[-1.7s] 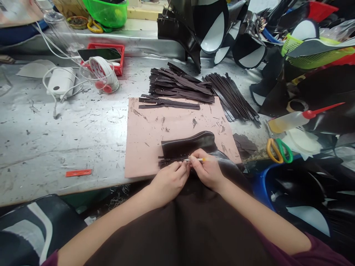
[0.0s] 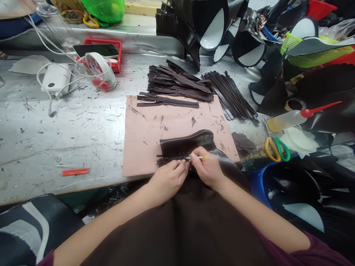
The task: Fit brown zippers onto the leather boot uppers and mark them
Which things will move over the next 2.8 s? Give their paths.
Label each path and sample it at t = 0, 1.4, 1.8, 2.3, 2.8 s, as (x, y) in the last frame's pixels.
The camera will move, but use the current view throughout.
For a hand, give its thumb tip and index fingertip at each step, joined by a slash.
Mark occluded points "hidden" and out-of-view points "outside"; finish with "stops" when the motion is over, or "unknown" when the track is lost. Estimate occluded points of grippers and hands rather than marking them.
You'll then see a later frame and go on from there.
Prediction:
left hand: (181, 173)/(188, 164) (181, 173)/(188, 163) (181, 172)/(187, 162) (181, 173)/(187, 163) (178, 174)/(181, 169)
right hand: (192, 154)/(192, 159) (193, 153)/(191, 158) (192, 155)/(190, 160) (189, 155)/(187, 159) (243, 134)/(242, 139)

